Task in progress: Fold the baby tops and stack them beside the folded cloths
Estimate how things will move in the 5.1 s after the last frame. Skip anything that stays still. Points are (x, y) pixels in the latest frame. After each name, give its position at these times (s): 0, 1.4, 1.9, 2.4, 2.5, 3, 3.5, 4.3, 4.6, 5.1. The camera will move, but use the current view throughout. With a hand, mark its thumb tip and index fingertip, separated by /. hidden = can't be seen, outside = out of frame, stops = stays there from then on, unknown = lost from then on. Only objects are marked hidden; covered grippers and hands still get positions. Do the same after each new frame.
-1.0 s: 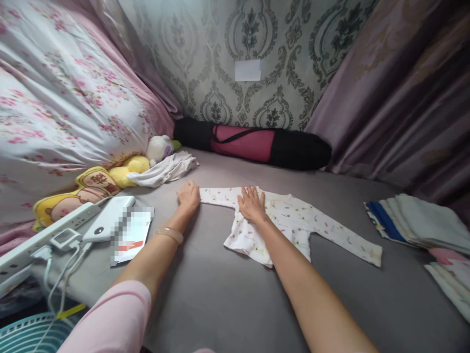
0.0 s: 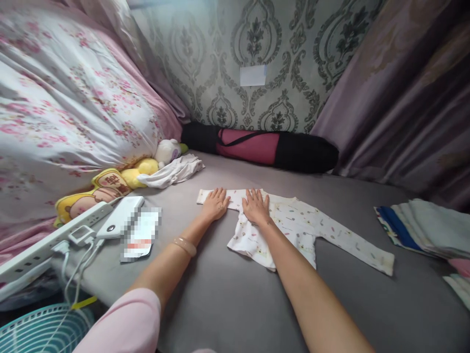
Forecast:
left hand: (228, 198)/(225, 190) (234, 252)/(231, 238) (237, 249)/(236, 237) (238, 249)/(237, 231) (237, 247)/(238, 231) (231, 246)/(238, 232) (226, 246)/(233, 239) (333, 313)/(334, 287) (334, 322)/(335, 290) (294, 295)/(301, 280)
right hand: (244, 198)/(248, 190) (311, 288)/(313, 278) (309, 281)/(305, 273) (315, 283)/(307, 272) (314, 284)/(306, 271) (322, 283)/(312, 270) (332, 292)/(318, 282) (327, 238)/(315, 235) (323, 235)/(316, 236) (299, 238)/(290, 234)

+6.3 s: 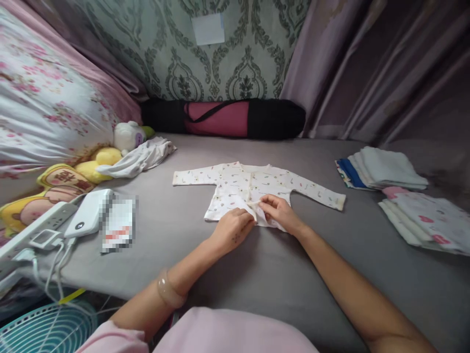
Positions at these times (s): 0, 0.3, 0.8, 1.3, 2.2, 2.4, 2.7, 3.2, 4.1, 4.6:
left hand: (254, 222)/(253, 226) (256, 239)/(257, 243) (212, 211)/(213, 202) (208, 216)/(213, 211) (241, 217)/(244, 218) (240, 207)/(243, 208) (264, 188)/(267, 186) (279, 181)/(285, 174) (294, 192)/(288, 171) (284, 186)/(287, 174)
right hand: (258, 205)/(259, 208) (251, 218)/(250, 224) (216, 199)/(218, 185) (215, 200)/(219, 185) (276, 188)/(271, 180) (327, 179)/(321, 178) (338, 197)/(336, 199) (342, 185)/(340, 185) (346, 158)/(343, 158) (295, 152)/(293, 154)

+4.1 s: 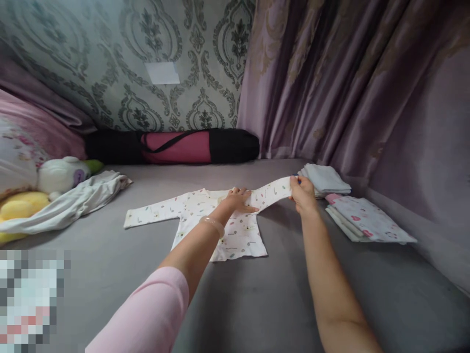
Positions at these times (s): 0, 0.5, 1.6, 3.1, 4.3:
left hand: (259, 211)/(252, 191) (249, 207)/(250, 194) (209, 200)/(215, 193) (214, 205)/(218, 194) (213, 204)/(213, 195)
right hand: (291, 177)/(290, 176) (253, 174)/(252, 176) (221, 202)/(222, 194) (216, 206)/(217, 194) (241, 201)/(249, 192)

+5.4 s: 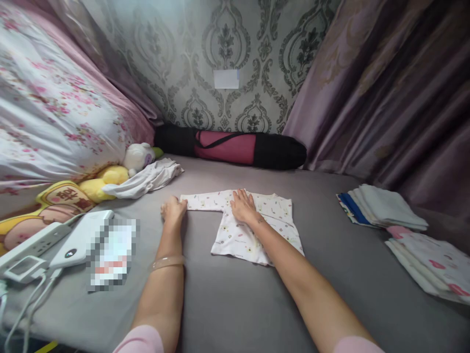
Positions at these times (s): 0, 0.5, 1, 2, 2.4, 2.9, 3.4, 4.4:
left hand: (186, 201)/(180, 202) (184, 190)/(182, 192) (219, 170)/(215, 175) (236, 205)/(241, 195) (234, 208)/(238, 195) (251, 198)/(250, 192) (247, 201)/(242, 195) (260, 256)/(269, 250)
right hand: (232, 201)/(234, 192) (228, 202)/(231, 192) (229, 201)/(231, 191) (268, 202)/(264, 194) (276, 204)/(276, 197) (247, 211)/(246, 196) (257, 206)/(261, 197) (270, 254)/(265, 235)

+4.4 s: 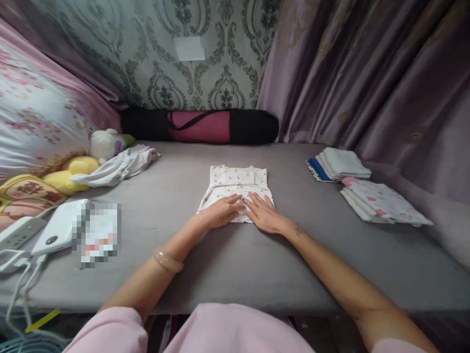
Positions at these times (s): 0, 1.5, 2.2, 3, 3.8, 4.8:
white patterned baby top: (238, 193) (238, 194) (239, 193) (239, 181) (240, 177) (238, 175)
left hand: (238, 215)/(247, 210) (197, 220)/(207, 220) (199, 217)/(209, 214) (208, 183)/(210, 181) (214, 165)/(212, 161) (220, 177)/(213, 181)
right hand: (247, 213)/(244, 200) (284, 221)/(271, 220) (281, 217)/(268, 214) (275, 184)/(269, 182) (267, 169)/(266, 166) (262, 182)/(263, 185)

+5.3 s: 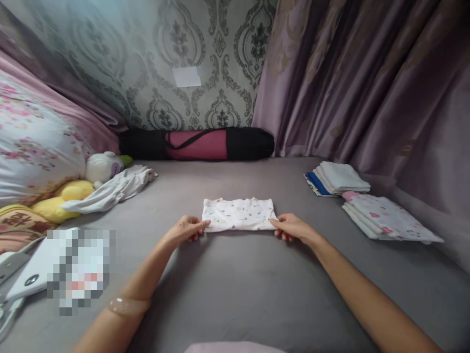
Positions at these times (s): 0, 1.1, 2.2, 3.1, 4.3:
left hand: (213, 222)/(202, 231) (208, 198)/(206, 198) (230, 217)/(222, 203) (229, 215)/(226, 203) (209, 218)/(212, 210)
right hand: (268, 220)/(273, 226) (273, 199)/(271, 199) (265, 208)/(264, 199) (232, 214)/(229, 204) (251, 211)/(250, 201)

